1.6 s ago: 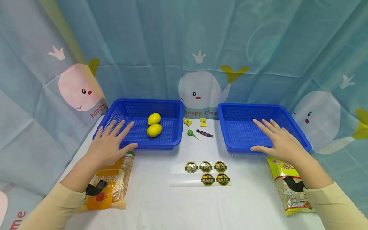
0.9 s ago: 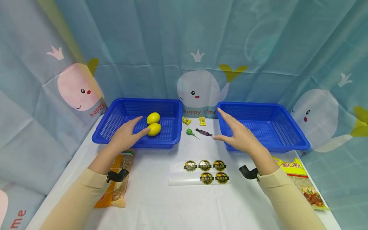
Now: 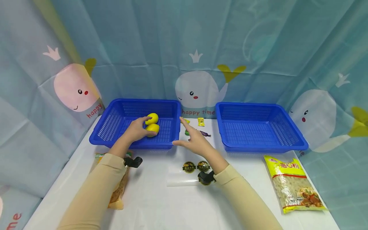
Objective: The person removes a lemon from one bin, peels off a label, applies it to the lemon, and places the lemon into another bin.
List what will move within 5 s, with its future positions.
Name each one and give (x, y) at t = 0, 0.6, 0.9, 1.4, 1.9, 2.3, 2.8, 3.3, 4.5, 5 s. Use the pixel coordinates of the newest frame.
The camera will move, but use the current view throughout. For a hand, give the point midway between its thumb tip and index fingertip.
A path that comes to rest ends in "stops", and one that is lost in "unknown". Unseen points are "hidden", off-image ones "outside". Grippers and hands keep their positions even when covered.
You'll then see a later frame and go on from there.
yellow lemon: (152, 130) (153, 130) (151, 127) (149, 125) (162, 133) (177, 138) (192, 141) (200, 148) stops
left hand: (149, 125) (148, 128) (147, 126) (145, 123) (158, 132) (172, 138) (185, 141) (193, 148) (188, 148) (185, 160)
right hand: (172, 129) (168, 135) (168, 134) (169, 134) (171, 129) (177, 137) (193, 140) (200, 147) (202, 147) (202, 167)

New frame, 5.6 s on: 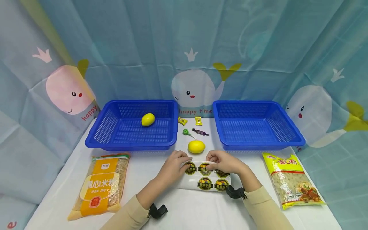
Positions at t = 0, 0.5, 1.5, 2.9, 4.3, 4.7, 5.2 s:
yellow lemon: (197, 147) (197, 147) (197, 147) (196, 157) stops
round black and gold label: (190, 169) (190, 167) (185, 164) (188, 158) (192, 157) (193, 157) (197, 158)
left hand: (187, 164) (186, 164) (180, 163) (184, 155) (192, 159) (191, 154) (190, 157)
right hand: (203, 168) (204, 165) (200, 156) (191, 152) (194, 153) (195, 153) (196, 155)

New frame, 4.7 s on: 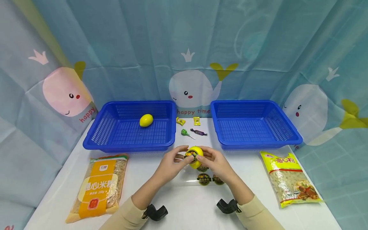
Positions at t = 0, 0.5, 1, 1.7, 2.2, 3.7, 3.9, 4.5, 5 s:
right hand: (193, 153) (195, 155) (196, 155) (194, 150) (194, 150) (195, 148) (195, 149) (197, 148) (198, 147)

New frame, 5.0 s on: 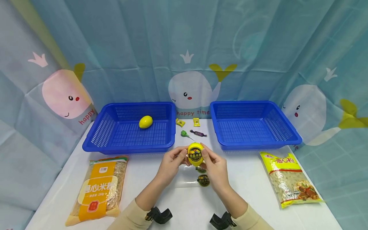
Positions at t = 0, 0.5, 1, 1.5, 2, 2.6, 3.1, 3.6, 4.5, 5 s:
yellow lemon: (195, 155) (195, 156) (193, 151) (192, 153) (194, 153) (197, 154) (215, 144) (226, 132) (259, 137) (259, 137)
round black and gold label: (195, 154) (195, 157) (191, 151) (191, 151) (194, 153) (197, 154) (216, 141) (227, 125) (258, 135) (258, 135)
left hand: (186, 150) (188, 153) (185, 147) (187, 150) (188, 150) (192, 150) (211, 140) (219, 128) (220, 138) (207, 140)
right hand: (198, 148) (197, 151) (205, 146) (239, 134) (282, 125) (293, 133) (292, 133) (293, 133) (293, 132) (287, 124)

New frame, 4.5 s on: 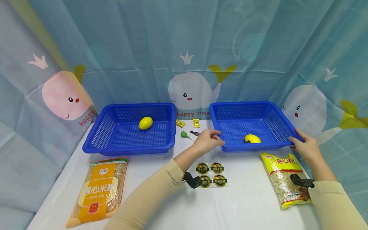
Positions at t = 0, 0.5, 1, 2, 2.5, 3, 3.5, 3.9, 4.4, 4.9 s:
yellow lemon: (146, 123) (146, 123) (146, 123) (146, 123) (146, 123) (146, 123) (146, 121) (150, 120) (155, 124) (168, 138)
left hand: (220, 138) (207, 141) (183, 130) (145, 109) (141, 115) (140, 120) (140, 118) (142, 116) (148, 121) (163, 135)
right hand: (293, 132) (287, 125) (245, 122) (172, 133) (164, 138) (164, 139) (164, 139) (164, 139) (166, 138) (175, 135)

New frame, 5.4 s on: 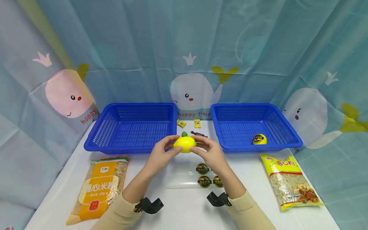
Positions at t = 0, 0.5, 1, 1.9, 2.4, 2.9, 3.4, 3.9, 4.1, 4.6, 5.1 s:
yellow lemon: (185, 144) (197, 153) stops
left hand: (178, 143) (190, 152) (190, 151) (191, 151) (190, 149) (185, 153) (184, 167) (184, 170) (184, 171) (194, 166) (196, 165)
right hand: (187, 143) (199, 151) (198, 150) (198, 150) (198, 147) (204, 154) (208, 170) (207, 171) (208, 172) (205, 168) (205, 167)

